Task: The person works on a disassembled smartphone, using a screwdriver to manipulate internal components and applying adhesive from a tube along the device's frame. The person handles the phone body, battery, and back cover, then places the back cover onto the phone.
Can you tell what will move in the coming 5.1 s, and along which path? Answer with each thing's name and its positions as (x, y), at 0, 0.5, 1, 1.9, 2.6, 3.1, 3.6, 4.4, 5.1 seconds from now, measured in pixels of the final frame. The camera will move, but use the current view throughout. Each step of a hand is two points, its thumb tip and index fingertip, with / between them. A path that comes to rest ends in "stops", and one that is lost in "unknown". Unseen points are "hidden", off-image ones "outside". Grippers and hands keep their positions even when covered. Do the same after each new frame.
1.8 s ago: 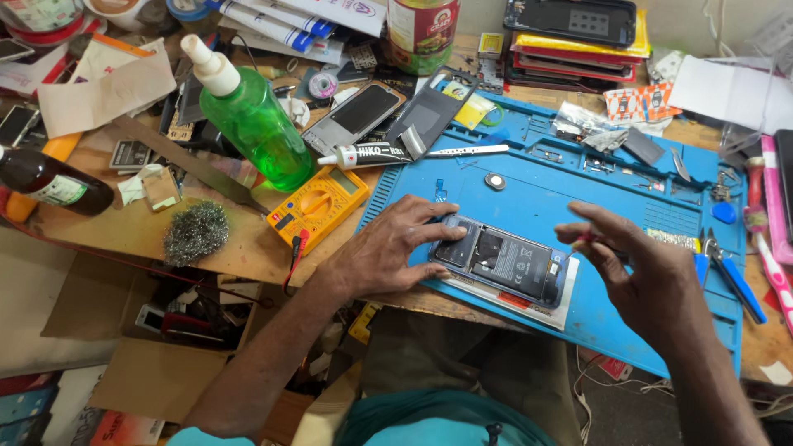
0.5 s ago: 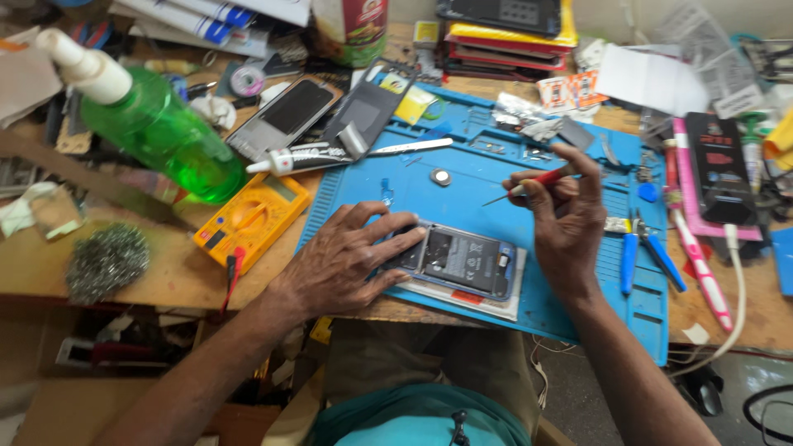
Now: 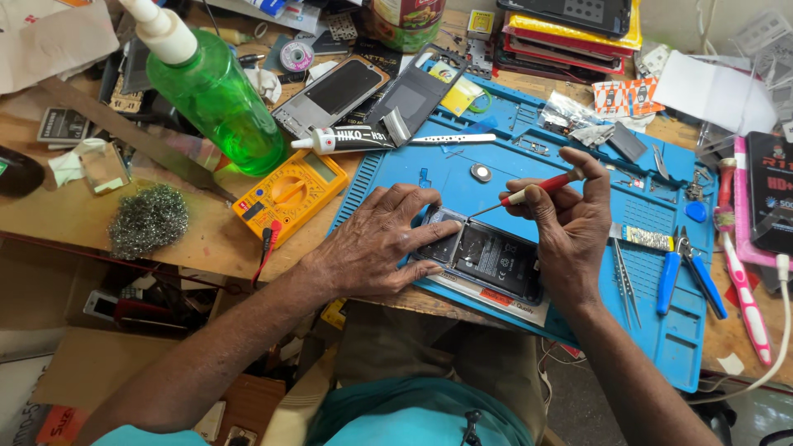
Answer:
red-handled screwdriver: (535, 191) (531, 190) (533, 191) (621, 140) (595, 150) (581, 164) (510, 196) (501, 197) (482, 208)
left hand: (433, 274)/(455, 226) (434, 273)/(456, 225) (433, 274)/(455, 227) (518, 143)/(514, 167) (507, 142)/(501, 170) (483, 165)/(491, 155) (434, 277)/(450, 217) stops
right hand: (530, 190)/(557, 153) (524, 192)/(551, 156) (528, 189)/(556, 156) (614, 135)/(680, 106) (586, 153)/(645, 120) (567, 163)/(627, 132) (494, 201)/(524, 155) (485, 206)/(503, 163) (485, 211)/(474, 176)

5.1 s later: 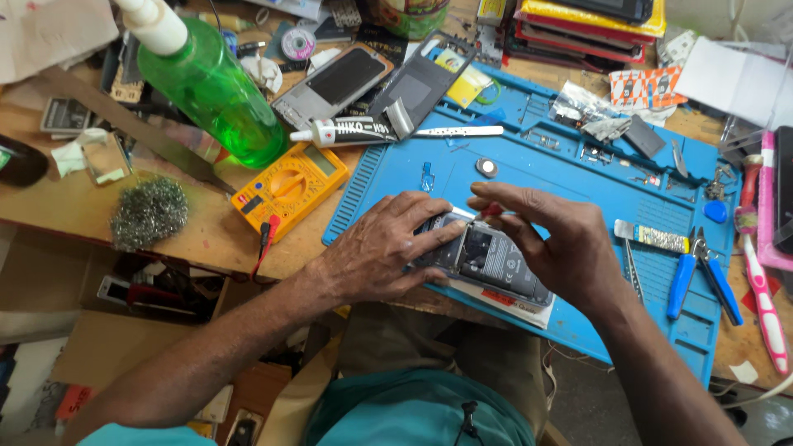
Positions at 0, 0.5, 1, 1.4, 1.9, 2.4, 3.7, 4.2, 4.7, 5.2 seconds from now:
red-handled screwdriver: (492, 211) (496, 198) (498, 195) (558, 213) (644, 212) (626, 114) (590, 117) (651, 88) (639, 109) (615, 123)
small clear bag of parts: (580, 104) (580, 104) (580, 104) (580, 104) (580, 104) (580, 104) (573, 98) (629, 67) (624, 84) (600, 98)
black phone back cover: (420, 82) (420, 82) (420, 82) (420, 82) (420, 82) (420, 82) (420, 82) (420, 82) (442, 43) (419, 47)
left hand: (441, 282)/(461, 225) (443, 283)/(461, 228) (446, 284)/(464, 228) (439, 280)/(462, 224) (454, 312)/(485, 236) (553, 362)/(607, 325) (496, 193)/(508, 139) (474, 135)/(488, 95) (469, 107)/(468, 62) (406, 74)/(416, 45)
right hand: (496, 214)/(485, 177) (484, 207)/(486, 164) (489, 207)/(488, 164) (526, 219)/(553, 165) (619, 219)/(627, 210) (599, 146)/(616, 97) (599, 135)/(595, 119) (613, 113)/(618, 106) (603, 126)/(608, 122) (594, 144)/(601, 141)

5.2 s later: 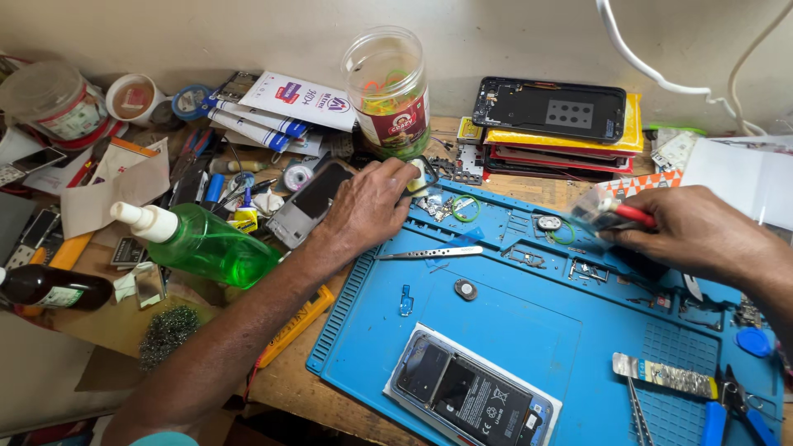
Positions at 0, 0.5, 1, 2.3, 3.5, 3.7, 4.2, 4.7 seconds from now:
red-handled screwdriver: (637, 216) (630, 211) (661, 258) (717, 270) (737, 279) (748, 282) outside outside
small clear bag of parts: (597, 208) (557, 212) stops
black phone back cover: (415, 173) (416, 175) (425, 175) (383, 185) stops
small flat gray battery: (641, 261) hidden hidden (662, 251) (661, 214) (662, 228) (643, 232) (643, 232)
left hand: (403, 201)/(410, 176) (403, 210)/(433, 218) (416, 211)/(447, 217) (631, 269)/(648, 246) (663, 220)/(675, 205) (637, 263)/(664, 235) (630, 266)/(659, 238) (623, 297)/(640, 284)
right hand: (615, 240)/(627, 233) (601, 250)/(622, 196) (627, 288)/(638, 228) (705, 290)/(700, 248) (735, 288)/(714, 248) (762, 295)/(740, 253) outside outside

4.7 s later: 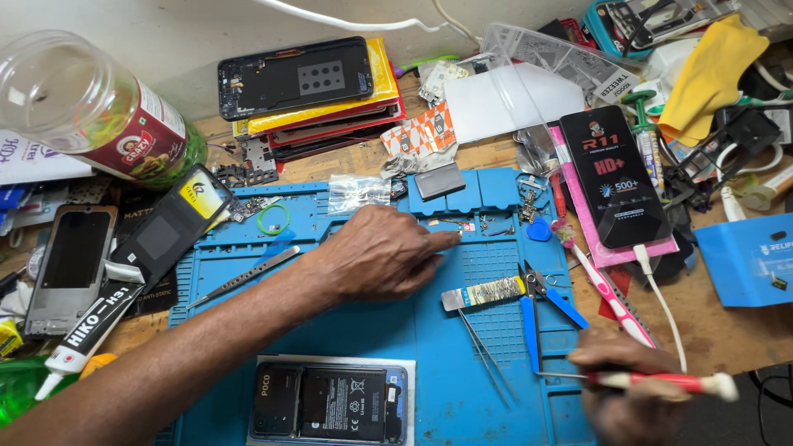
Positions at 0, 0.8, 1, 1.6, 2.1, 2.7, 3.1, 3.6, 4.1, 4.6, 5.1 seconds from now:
red-handled screwdriver: (644, 382) (608, 371) (605, 369) (596, 368) (593, 366) (560, 300) (491, 298) (405, 276) (435, 281) stops
black phone back cover: (169, 227) (169, 227) (169, 227) (169, 227) (169, 227) (169, 227) (169, 227) (169, 227) (160, 229) (157, 229) (158, 203)
perforated silver tweezers: (248, 275) (248, 275) (248, 275) (248, 275) (248, 275) (248, 275) (262, 286) (250, 310) (241, 315) stops
left hand: (433, 259)/(446, 238) (477, 258)/(509, 235) (476, 250)/(505, 225) (455, 250)/(470, 233) (448, 233)/(468, 205) (243, 268)/(257, 241) (263, 320)/(275, 281) (233, 300)/(230, 253) (162, 291)/(181, 245) (183, 265)/(214, 239) (173, 235)/(183, 206)
right hand: (670, 387)/(583, 347) (601, 377)/(537, 350) (598, 373)/(534, 350) (587, 370)/(527, 347) (578, 362)/(525, 340) (572, 329)/(553, 299) (466, 301)/(447, 265) (388, 285)/(371, 252) (416, 286)/(398, 255) stops

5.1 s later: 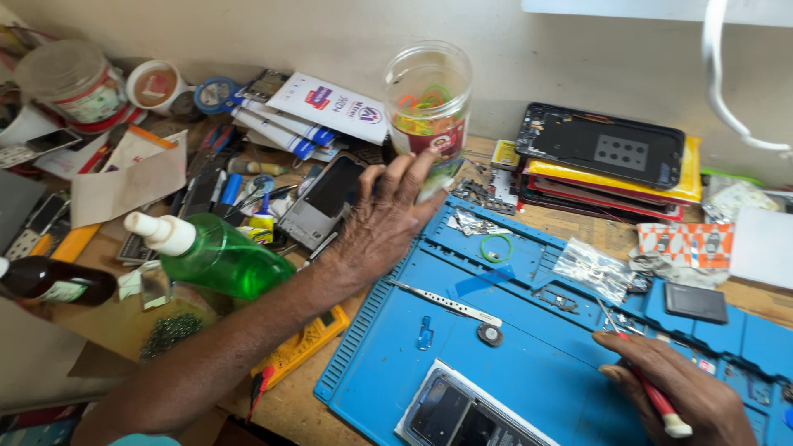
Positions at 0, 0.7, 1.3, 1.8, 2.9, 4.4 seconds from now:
red-handled screwdriver: (646, 382) (639, 377) (641, 380) (585, 351) (620, 382) (620, 382)
opened smartphone with exposed battery: (477, 421) (477, 421) (477, 421) (477, 421) (531, 421) outside
black phone back cover: (415, 180) (393, 194) (385, 199) (425, 202) stops
left hand: (424, 211)/(441, 192) (454, 245)/(450, 229) (458, 228)/(455, 215) (440, 396)/(469, 338) (428, 428)/(426, 358) outside
right hand: (607, 374)/(604, 333) (604, 381)/(600, 336) (604, 379)/(602, 341) (608, 410)/(560, 343) outside/(582, 435) outside

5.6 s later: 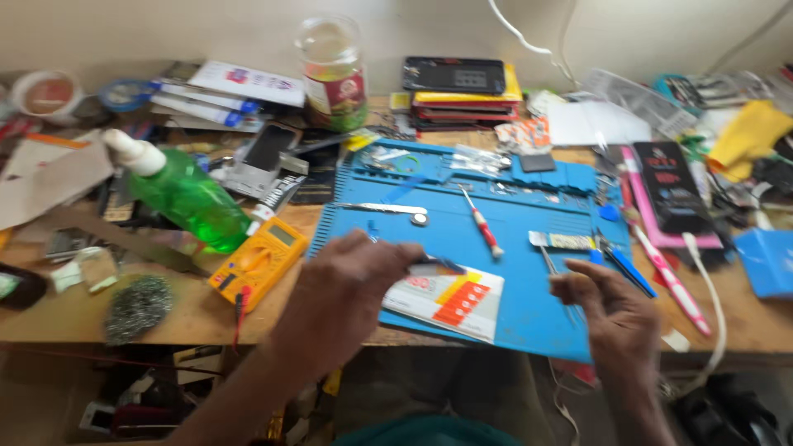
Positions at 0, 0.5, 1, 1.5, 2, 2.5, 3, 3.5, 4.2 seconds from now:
opened smartphone with exposed battery: (421, 264) (410, 283) (401, 284) (411, 274) (403, 281) (408, 279) (400, 284) (403, 283) (429, 272)
blade with tape-wrapped handle: (563, 240) (563, 240) (563, 240) (563, 240) (563, 240) (555, 240) (586, 229) (573, 234) (558, 236)
left hand: (392, 275)/(410, 253) (422, 298)/(443, 281) (407, 298)/(416, 283) (412, 294)/(427, 267) (399, 302)/(418, 273) (396, 303)/(420, 273) (388, 305)/(418, 277) (393, 306)/(419, 276) (416, 282)/(426, 263)
right hand: (574, 277)/(568, 261) (526, 294)/(529, 270) (530, 283)/(533, 261) (517, 299)/(521, 277) (577, 255)/(580, 237) (574, 245)/(570, 222) (595, 242)/(581, 222) (542, 269)/(542, 239) (478, 317)/(470, 264)

